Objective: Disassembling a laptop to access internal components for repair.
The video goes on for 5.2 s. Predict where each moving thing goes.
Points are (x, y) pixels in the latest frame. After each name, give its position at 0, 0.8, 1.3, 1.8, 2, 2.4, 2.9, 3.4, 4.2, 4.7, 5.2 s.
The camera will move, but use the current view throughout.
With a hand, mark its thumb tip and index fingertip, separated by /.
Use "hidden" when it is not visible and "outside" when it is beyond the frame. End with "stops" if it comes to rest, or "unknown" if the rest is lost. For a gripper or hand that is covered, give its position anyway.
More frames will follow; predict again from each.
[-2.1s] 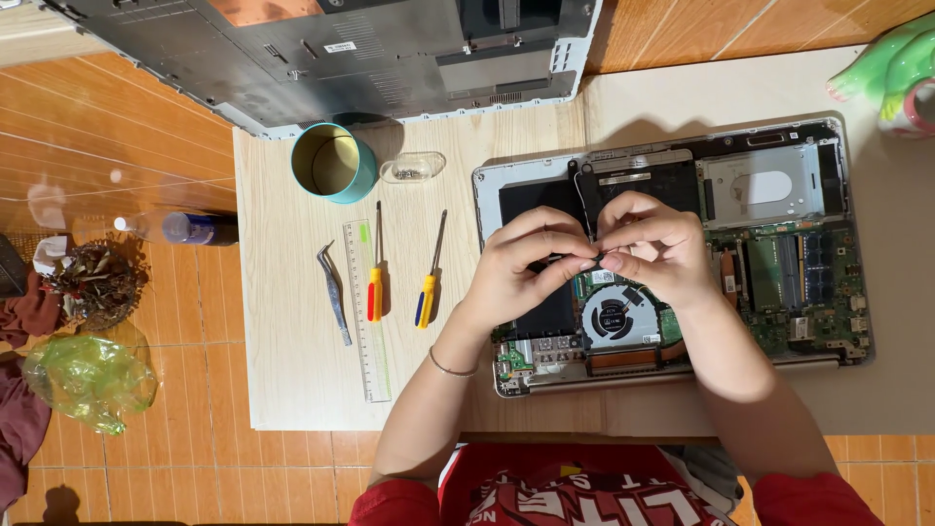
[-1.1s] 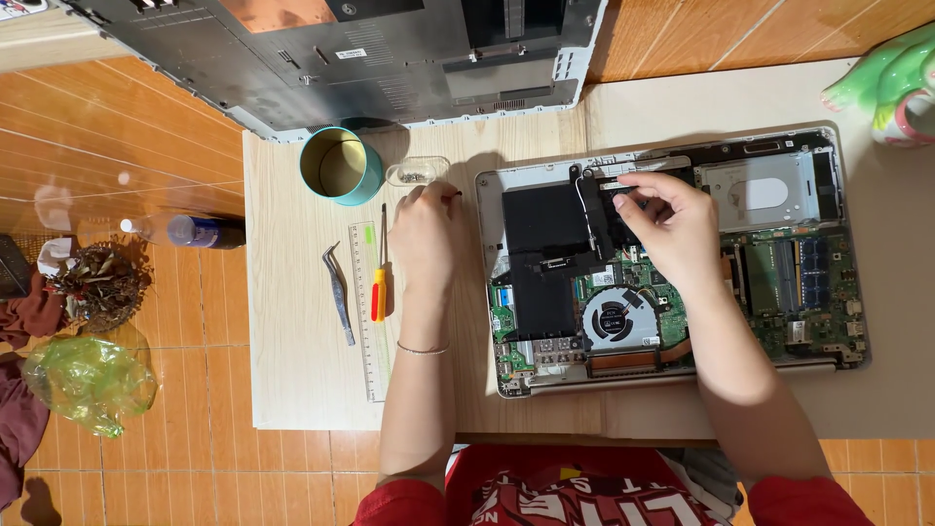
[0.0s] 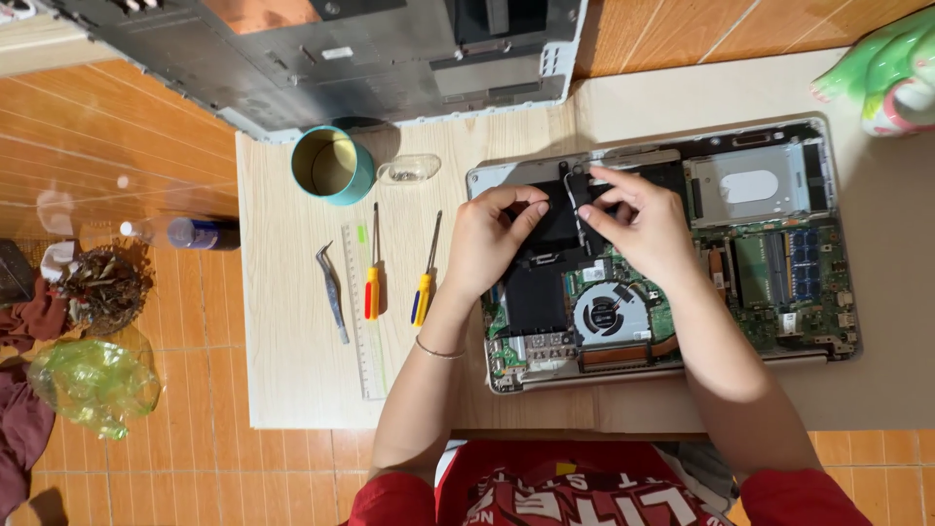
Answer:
open laptop with exposed motherboard: (662, 263) (662, 263) (662, 263) (662, 263) (662, 263) (662, 263) (662, 263) (662, 263) (665, 280) (671, 295) (671, 299)
black laptop speaker module: (580, 209) (580, 207) (586, 205) (559, 194) (550, 190) (528, 181) (524, 202) (574, 245) stops
small black rubber grommet: (549, 202) hidden hidden hidden hidden hidden hidden (462, 122) stops
left hand: (542, 208)/(538, 197) (564, 164)/(564, 155) (561, 166)/(574, 162) (573, 257)/(578, 162) (549, 223)/(571, 164) (521, 189)/(556, 160) (531, 125)/(528, 116) (532, 149)/(537, 143) (506, 205)/(506, 189) (506, 232)/(505, 208) (494, 224)/(495, 209)
right hand: (582, 216)/(587, 171) (575, 216)/(593, 152) (577, 209)/(604, 146) (575, 204)/(589, 153) (583, 193)/(582, 158) (569, 174)/(567, 157) (574, 188)/(565, 172) (596, 187)/(580, 177) (596, 177)/(592, 169) (599, 200)/(594, 191) (597, 203)/(595, 196)

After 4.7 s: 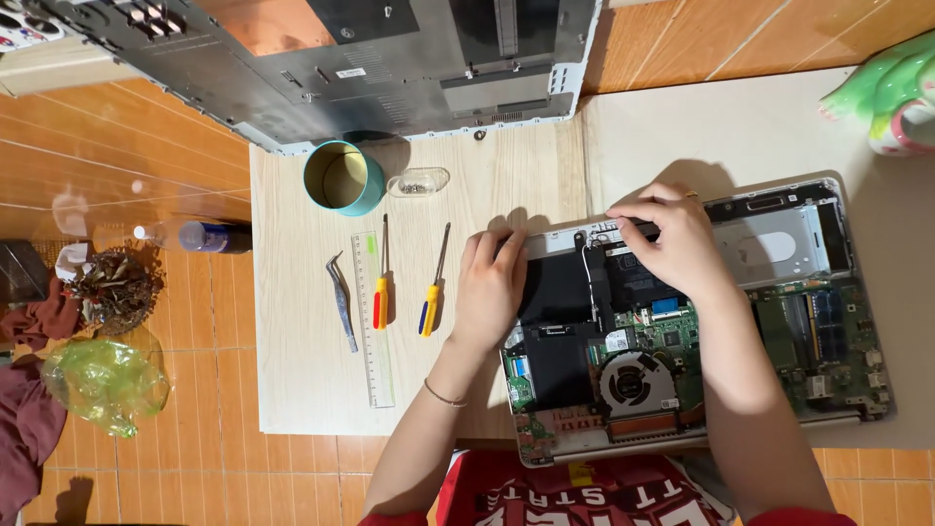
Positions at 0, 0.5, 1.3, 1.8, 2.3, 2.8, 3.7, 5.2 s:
black laptop speaker module: (596, 282) (596, 282) (596, 282) (596, 282) (596, 282) (596, 282) (541, 268) (550, 236)
left hand: (521, 254)/(520, 230) (508, 246)/(510, 230) (476, 143)/(474, 137) (433, 212)/(423, 209) (477, 293)/(465, 267) (557, 343)/(562, 321) (518, 289)/(528, 262) (388, 301)/(371, 277)
right hand: (618, 223)/(612, 213) (616, 225)/(613, 218) (604, 218)/(624, 213) (605, 217)/(627, 212) (612, 214)/(626, 208) (608, 221)/(606, 213) (592, 237)/(599, 229) (610, 462)/(599, 407)

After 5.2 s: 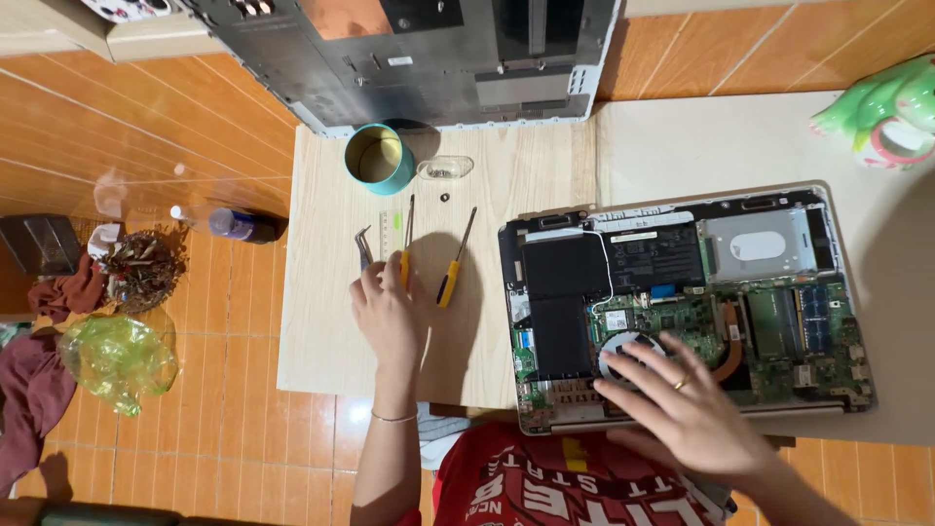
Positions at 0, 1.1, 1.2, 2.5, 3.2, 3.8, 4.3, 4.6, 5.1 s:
open laptop with exposed motherboard: (681, 311) (671, 266) (672, 272) (677, 286) stops
yellow and red screwdriver: (406, 254) (518, 187) (519, 201) (505, 195) (584, 176) hidden hidden hidden hidden
left hand: (409, 276)/(396, 252) (517, 193)/(512, 161) (515, 194)/(508, 158) (518, 202)/(493, 182) (545, 182)/(556, 173) (584, 199)/(589, 181) (602, 181)/(613, 156) (607, 175)/(610, 162) (610, 177)/(611, 159)
right hand: (609, 433)/(602, 381) (641, 185)/(635, 170) (633, 186)/(628, 167) (589, 232)/(609, 178) (591, 227)/(595, 184) (593, 228)/(596, 200) stops

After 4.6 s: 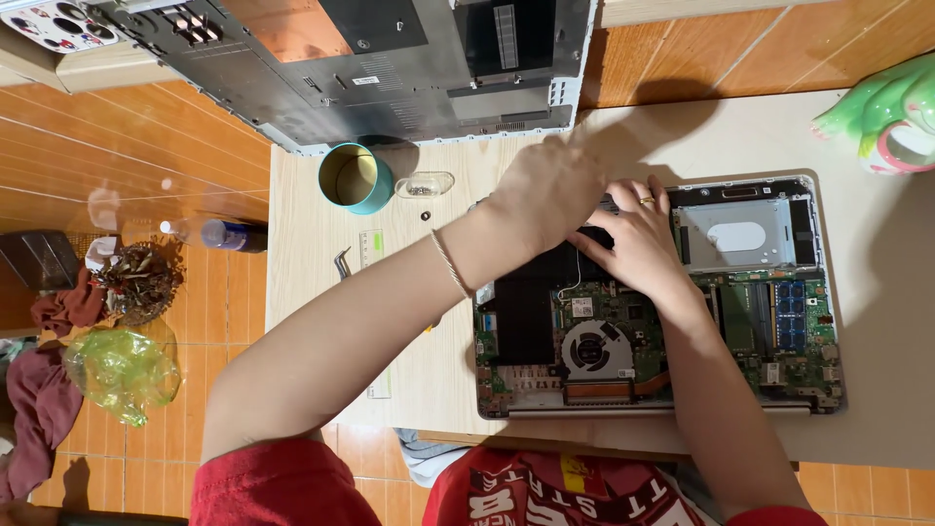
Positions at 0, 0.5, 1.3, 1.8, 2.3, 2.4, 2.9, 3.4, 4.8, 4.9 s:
yellow and red screwdriver: hidden hidden hidden hidden hidden hidden (518, 202) (431, 217) (410, 281) (410, 281)
curved metal tweezers: (343, 266) (343, 266) (343, 266) (343, 266) (343, 266) (343, 266) (343, 266) (343, 266) (520, 273) (529, 308)
left hand: (577, 189)/(581, 175) (580, 192)/(582, 172) (573, 189)/(578, 164) (562, 198)/(560, 192) (560, 201)/(552, 202) (560, 201)/(555, 193) (522, 183)/(493, 207) (425, 220)/(424, 222) (511, 287)/(530, 276) (528, 284)/(555, 280)
right hand: (570, 240)/(576, 216) (570, 239)/(573, 217) (567, 238)/(574, 215) (569, 237)/(574, 216) (568, 237)/(577, 221) (568, 235)/(575, 218) (566, 235)/(563, 206) (566, 236)/(561, 204) (540, 270)/(544, 216) (547, 276)/(541, 247)

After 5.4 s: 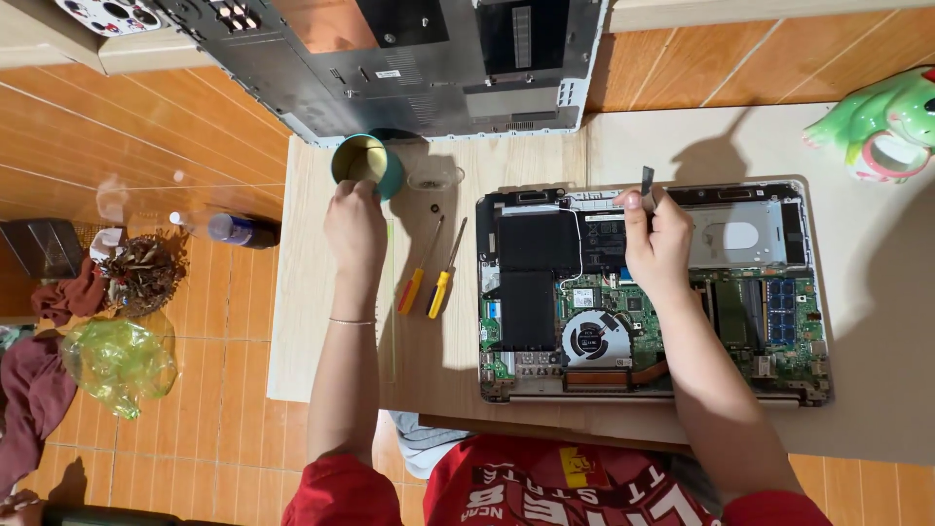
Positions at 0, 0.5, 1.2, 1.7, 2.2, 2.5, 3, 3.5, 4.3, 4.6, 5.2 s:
curved metal tweezers: (647, 197) (643, 191) (612, 202) (565, 274) (509, 259) (528, 190) (540, 182) (545, 176) (534, 173) (491, 146) (412, 270)
round teal tin: (367, 167) (490, 151) (512, 143) stops
left hand: (373, 195)/(373, 188) (469, 206)/(484, 180) (490, 197)/(501, 173) (568, 298)/(573, 266) (526, 264)/(525, 252) (549, 206)/(544, 196) (551, 195)/(542, 192) (558, 190)/(545, 194) (544, 183)/(539, 184) (501, 156)/(494, 152) (403, 277)/(413, 253)
right hand: (630, 195)/(621, 202) (627, 195)/(621, 199) (605, 206)/(601, 202) (563, 275)/(559, 265) (590, 229)/(596, 206) (590, 231)/(586, 207) stops

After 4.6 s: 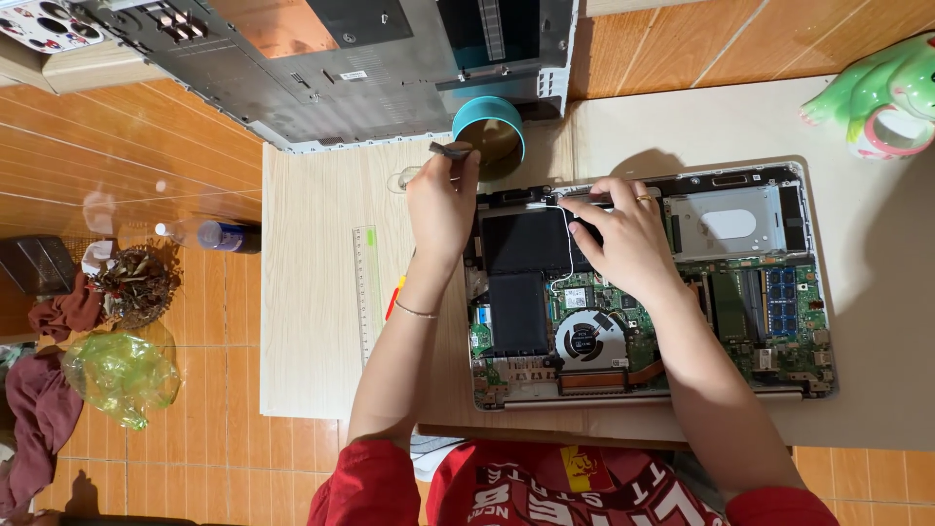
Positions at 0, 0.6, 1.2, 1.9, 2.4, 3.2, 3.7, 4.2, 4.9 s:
curved metal tweezers: (454, 152) (384, 284) (380, 272) stops
left hand: (474, 156)/(466, 152) (383, 287)/(391, 262) (386, 287)/(400, 259) (497, 213)/(482, 181) (484, 212)/(476, 187) (470, 206)/(464, 189) (435, 332)/(422, 305) (513, 395)/(494, 322) (451, 358)/(439, 313)
right hand: (572, 229)/(563, 204) (571, 226)/(564, 200) (568, 245)/(565, 210) (552, 323)/(552, 280) (553, 327)/(555, 284) (553, 325)/(557, 285) (553, 359)/(554, 321) (557, 378)/(554, 344) (562, 369)/(556, 333)

